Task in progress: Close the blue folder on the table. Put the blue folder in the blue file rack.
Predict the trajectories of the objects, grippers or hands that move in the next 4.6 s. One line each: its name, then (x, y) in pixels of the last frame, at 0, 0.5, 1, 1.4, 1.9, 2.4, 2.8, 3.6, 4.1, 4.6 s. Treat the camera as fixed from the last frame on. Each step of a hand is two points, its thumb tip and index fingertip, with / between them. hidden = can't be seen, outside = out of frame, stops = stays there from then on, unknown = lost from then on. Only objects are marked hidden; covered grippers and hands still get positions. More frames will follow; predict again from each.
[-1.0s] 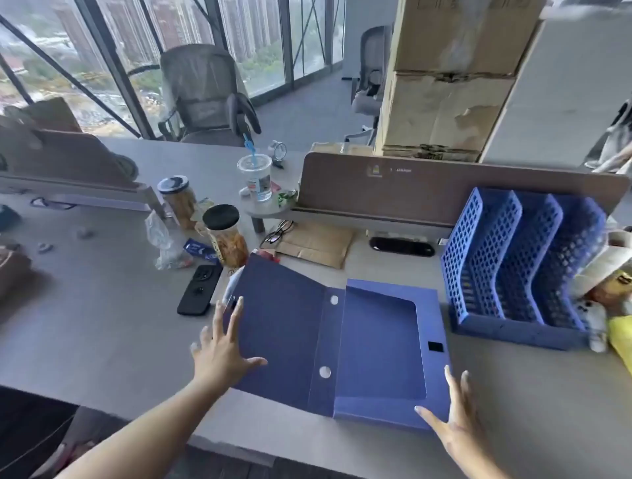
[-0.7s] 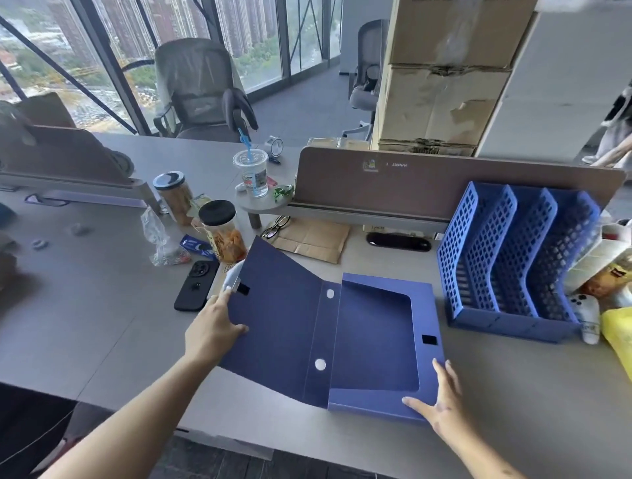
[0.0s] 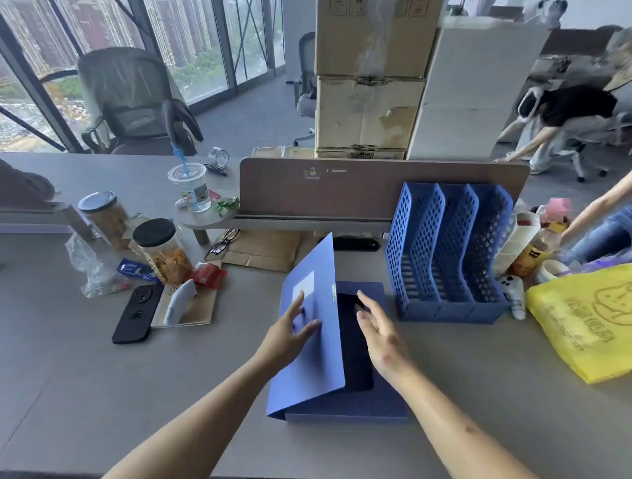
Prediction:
blue box folder: (331, 346) (335, 346) (344, 350) (343, 354) (341, 354) (337, 356) (367, 292) (449, 235) (439, 212) (423, 237)
left hand: (320, 320)/(303, 291) (339, 335)/(295, 320) (353, 345)/(309, 318) (355, 350)/(312, 318) (352, 352)/(312, 317) (338, 356)/(295, 320) (364, 306)/(325, 259) (466, 220)/(431, 171) (446, 227)/(440, 160) (430, 256)/(421, 201)
right hand: (358, 313)/(357, 291) (371, 357)/(375, 322) (384, 372)/(394, 337) (385, 376)/(398, 345) (390, 365)/(398, 345) (378, 352)/(392, 342) (415, 280)/(431, 264) (465, 235)/(503, 224) (438, 242)/(468, 232) (419, 278)/(441, 266)

